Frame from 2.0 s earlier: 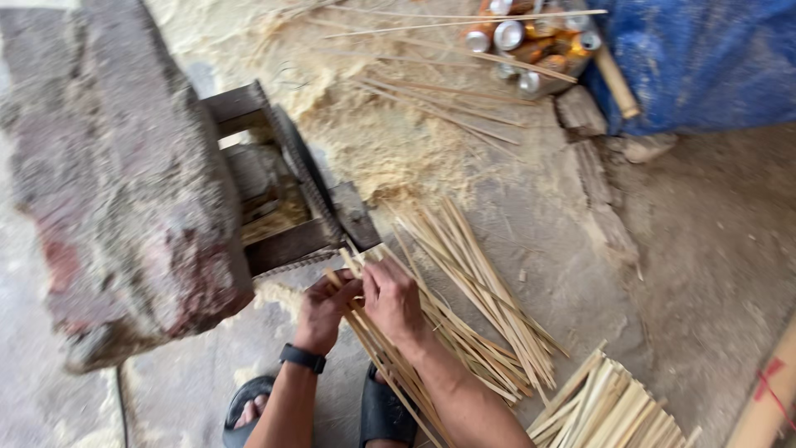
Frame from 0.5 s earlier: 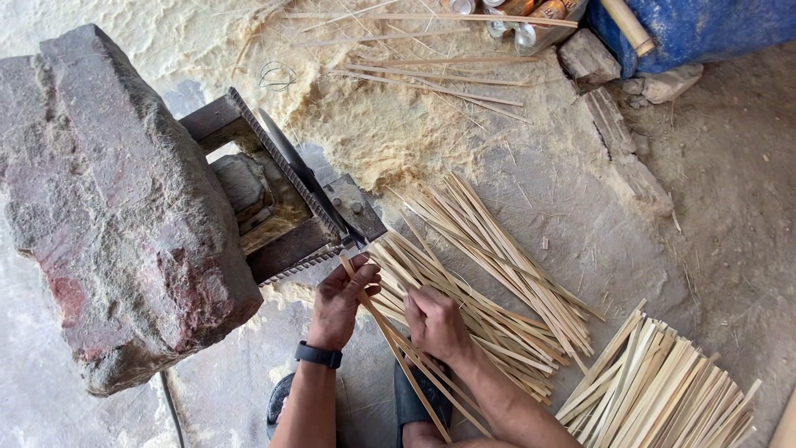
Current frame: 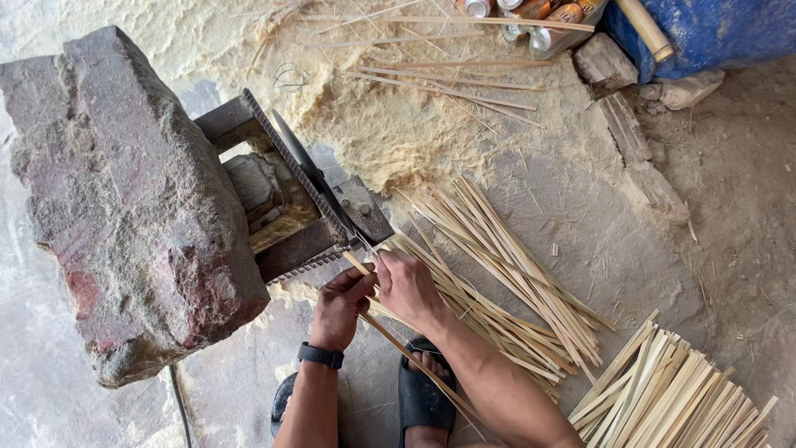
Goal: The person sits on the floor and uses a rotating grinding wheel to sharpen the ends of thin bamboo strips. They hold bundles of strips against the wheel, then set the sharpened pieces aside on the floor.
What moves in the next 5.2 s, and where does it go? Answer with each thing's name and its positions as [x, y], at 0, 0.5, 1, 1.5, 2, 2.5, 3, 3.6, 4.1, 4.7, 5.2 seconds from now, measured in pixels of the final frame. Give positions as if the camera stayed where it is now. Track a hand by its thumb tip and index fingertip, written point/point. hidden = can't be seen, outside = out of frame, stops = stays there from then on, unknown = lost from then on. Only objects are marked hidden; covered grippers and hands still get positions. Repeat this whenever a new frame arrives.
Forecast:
bundle of pale bamboo strips: [485, 321] [485, 321] [485, 321] [485, 321] [485, 321] [485, 321] [485, 321] [485, 321] [485, 321] [485, 321] [463, 322]
single bamboo strip: hidden hidden hidden hidden hidden hidden hidden [617, 265] [421, 290] [411, 290] hidden
left hand: [370, 277]/[375, 270] [371, 271]/[373, 261] [384, 307]/[388, 292] [374, 285]/[382, 277] [379, 279]/[386, 273] [373, 284]/[376, 280] [370, 281]/[377, 272] [259, 318]/[265, 323] [70, 371]/[24, 389] [73, 401]/[21, 438] [373, 322]/[350, 317]
right hand: [380, 261]/[382, 266] [410, 297]/[409, 284] [419, 292]/[418, 280] [386, 264]/[386, 264] [408, 300]/[404, 293] [382, 265]/[382, 255] [405, 302]/[402, 295] [638, 244]/[627, 235] [405, 279]/[404, 279] [398, 278]/[398, 280] [475, 358]/[490, 315]

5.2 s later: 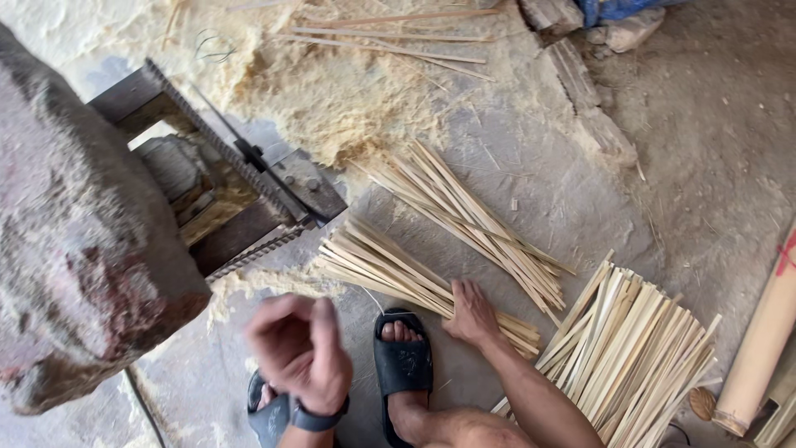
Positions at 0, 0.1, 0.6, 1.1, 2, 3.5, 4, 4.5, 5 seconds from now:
bundle of pale bamboo strips: [429, 289] [437, 284] [466, 227] [466, 279] [746, 395] outside outside outside outside
left hand: [323, 303]/[295, 302] [384, 290]/[372, 280] [459, 259]/[454, 265] [465, 258]/[456, 267] [642, 315]/[622, 248] outside outside outside outside
right hand: [446, 321]/[457, 277] [453, 308]/[460, 280] [474, 228]/[500, 202] [460, 312]/[468, 260] [533, 272]/[559, 213] outside outside [465, 323]/[470, 295] [420, 356]/[427, 333]

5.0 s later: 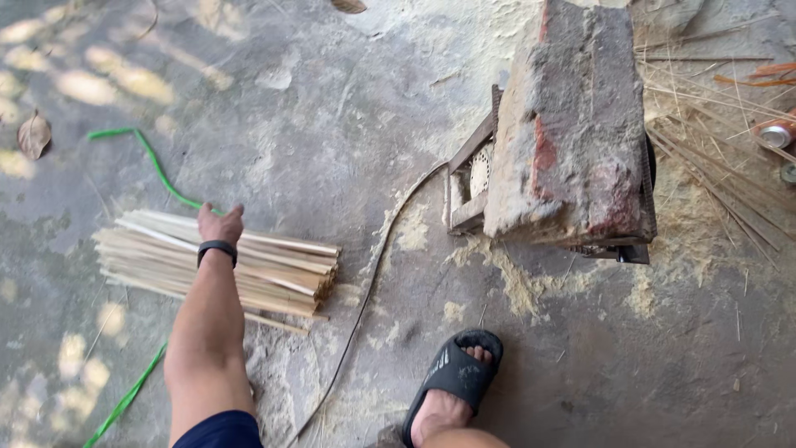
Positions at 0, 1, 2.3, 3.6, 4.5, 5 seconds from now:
bundle of tan bamboo strips: hidden hidden outside outside [734, 417] [734, 353]
green plastic strap: [199, 208] [263, 139] hidden hidden hidden hidden
left hand: [240, 202]/[203, 200] [295, 140]/[258, 105] outside outside outside/[770, 430] [758, 375]/[787, 359]
right hand: [582, 418]/[595, 407] [595, 400]/[602, 398] outside outside outside unknown

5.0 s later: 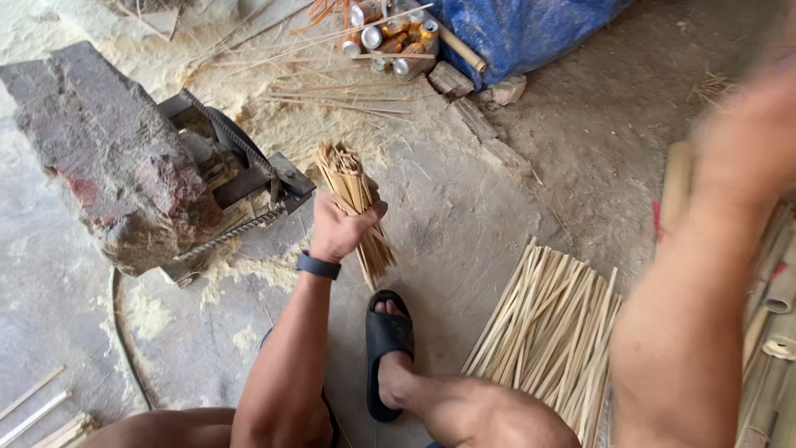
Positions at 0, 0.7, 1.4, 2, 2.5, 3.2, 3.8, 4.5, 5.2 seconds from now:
bundle of tan bamboo strips: [356, 212] [349, 255] [353, 265] [351, 273] [347, 263] stops
left hand: [374, 212]/[374, 192] [329, 214]/[326, 209] [315, 221]/[315, 221] [307, 234]/[310, 226] [310, 220]/[310, 221] stops
right hand: [591, 164]/[676, 60] [393, 311]/[402, 284] [351, 235]/[356, 235] [315, 210]/[315, 212] [339, 227]/[342, 215] [309, 206]/[308, 201] [336, 219]/[335, 216] [336, 210]/[338, 204] [312, 208]/[312, 205]

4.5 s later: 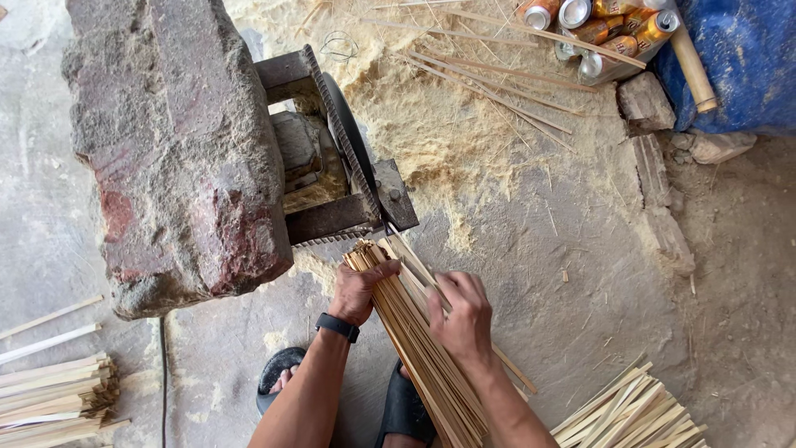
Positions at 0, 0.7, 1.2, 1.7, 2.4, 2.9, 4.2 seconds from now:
left hand: [392, 265]/[392, 258] [389, 266]/[391, 256] [387, 270]/[387, 252] [391, 265]/[391, 263] [381, 264]/[382, 255] [377, 261]/[380, 254] [383, 269]/[382, 246]
right hand: [430, 284]/[437, 273] [401, 253]/[402, 246] [420, 280]/[421, 267] [427, 283]/[421, 277] [429, 283]/[425, 277] [421, 274]/[419, 272] [400, 252]/[398, 246]

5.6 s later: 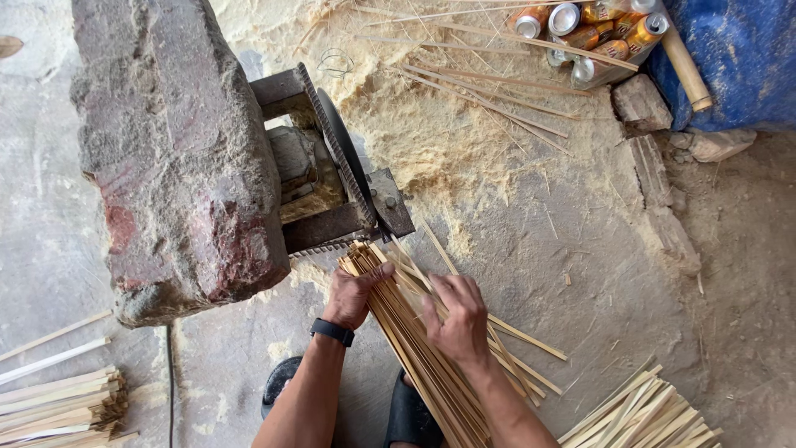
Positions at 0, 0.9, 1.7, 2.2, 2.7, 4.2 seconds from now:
right hand: [428, 291]/[436, 278] [424, 305]/[430, 289] [422, 283]/[421, 283] [404, 270]/[405, 270] [410, 271]/[409, 264] [390, 252]/[395, 266]

